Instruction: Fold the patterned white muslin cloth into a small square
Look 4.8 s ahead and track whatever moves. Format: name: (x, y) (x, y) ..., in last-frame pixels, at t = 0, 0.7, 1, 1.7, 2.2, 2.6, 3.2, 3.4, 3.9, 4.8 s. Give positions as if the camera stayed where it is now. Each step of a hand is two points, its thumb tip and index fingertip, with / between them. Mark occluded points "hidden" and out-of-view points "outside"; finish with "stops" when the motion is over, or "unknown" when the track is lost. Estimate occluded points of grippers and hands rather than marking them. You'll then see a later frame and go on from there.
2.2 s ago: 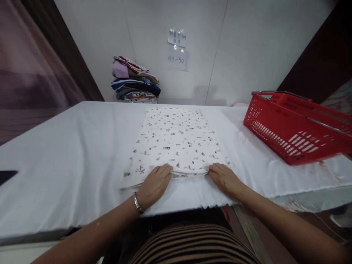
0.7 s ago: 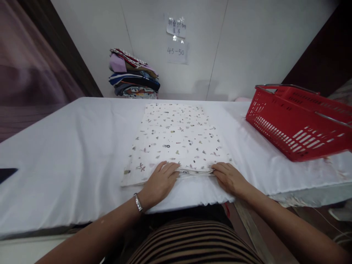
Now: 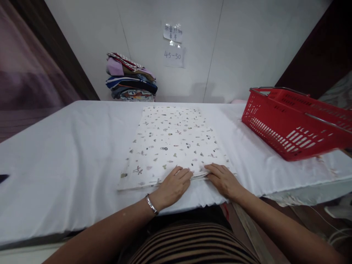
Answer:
patterned white muslin cloth: (174, 141) (174, 141) (173, 141) (173, 141) (170, 140) (170, 140) (171, 141) (173, 142) (176, 143) (177, 147)
left hand: (189, 181)/(190, 184) (189, 183)/(188, 186) (189, 180)/(189, 183) (190, 181)/(193, 184) (191, 180)/(198, 178) (191, 180)/(198, 180) (193, 181)/(196, 183) (194, 183)/(197, 185) (193, 186)/(194, 186) (152, 185)/(156, 185)
right hand: (210, 177)/(207, 178) (211, 179)/(210, 182) (208, 178)/(208, 180) (204, 180)/(205, 182) (235, 165)/(236, 172) (232, 169)/(237, 172) (233, 172)/(238, 174) (237, 177)/(241, 179) (204, 187)/(198, 182) (173, 185)/(167, 184)

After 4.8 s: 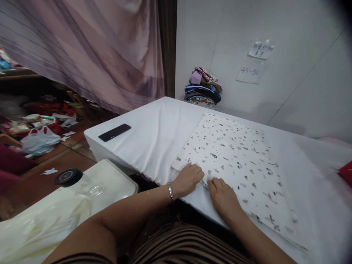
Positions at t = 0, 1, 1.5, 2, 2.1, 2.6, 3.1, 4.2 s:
left hand: (197, 176)/(200, 178) (172, 171)/(186, 167) (181, 167)/(184, 168) (178, 168)/(182, 166) (178, 166)/(182, 164) (177, 170)/(180, 170) stops
right hand: (214, 188)/(208, 184) (199, 185)/(199, 183) (201, 179)/(197, 180) (201, 183)/(198, 186) (202, 181)/(198, 183) (200, 185)/(198, 186) (206, 184)/(197, 181) (205, 186)/(197, 184)

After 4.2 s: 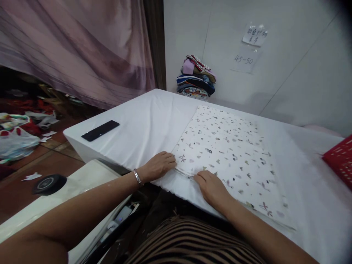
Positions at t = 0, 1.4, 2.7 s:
patterned white muslin cloth: (227, 151) (222, 145) (221, 145)
right hand: (201, 181)/(193, 180) (238, 200)/(230, 191) (265, 206)/(258, 204)

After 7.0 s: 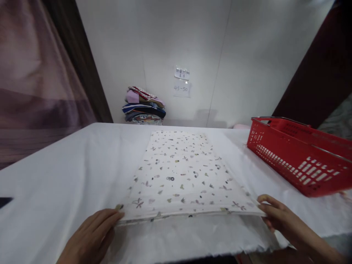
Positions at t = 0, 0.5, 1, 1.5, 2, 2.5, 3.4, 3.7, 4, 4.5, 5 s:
patterned white muslin cloth: (180, 170) (182, 180) (183, 164) (181, 151) (180, 149) (180, 150) (180, 148) (180, 148) (181, 150) (195, 162) (195, 169)
left hand: (112, 228)/(122, 214) (94, 250)/(111, 230) (111, 186)/(112, 182) (154, 137)/(153, 135) (151, 135)/(150, 131) (154, 136)/(150, 133) (151, 146)/(144, 142) (151, 150)/(143, 151) (151, 153)/(144, 156) (166, 176)/(159, 170) (155, 171)/(151, 169)
right hand: (256, 205)/(254, 205) (267, 227)/(264, 234) (266, 181)/(259, 187) (209, 141)/(209, 138) (207, 136)/(208, 137) (205, 137)/(207, 140) (214, 153)/(217, 154) (217, 161)/(220, 164) unknown

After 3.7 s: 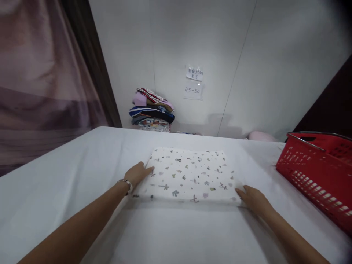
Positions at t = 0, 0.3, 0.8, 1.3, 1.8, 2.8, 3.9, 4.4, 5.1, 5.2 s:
patterned white muslin cloth: (189, 175) (191, 175) (212, 201) (215, 224) (212, 224) (214, 232) (205, 226) (207, 219) stops
left hand: (153, 167)/(145, 166) (153, 172)/(145, 173) (169, 216)/(161, 199) (155, 206)/(151, 198) (164, 180)/(157, 185) (161, 188)/(157, 188) (159, 181)/(154, 181) (182, 194)/(177, 177) outside/(224, 251) outside/(223, 254)

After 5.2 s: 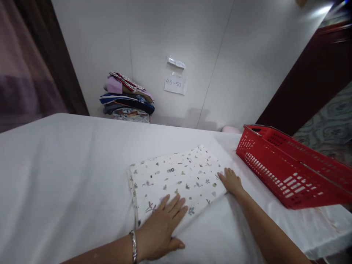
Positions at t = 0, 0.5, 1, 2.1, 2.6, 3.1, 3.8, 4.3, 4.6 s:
patterned white muslin cloth: (177, 182) (177, 182) (177, 182) (177, 182) (185, 195) (182, 199) (183, 203) (185, 198) (187, 198)
left hand: (185, 252)/(191, 210) (176, 177)/(172, 165) unknown
right hand: (220, 174)/(226, 169) (187, 158)/(191, 150) (196, 152)/(200, 148) (192, 182)/(192, 172) (178, 213)/(176, 197) (159, 259)/(148, 246) (168, 240)/(159, 236) stops

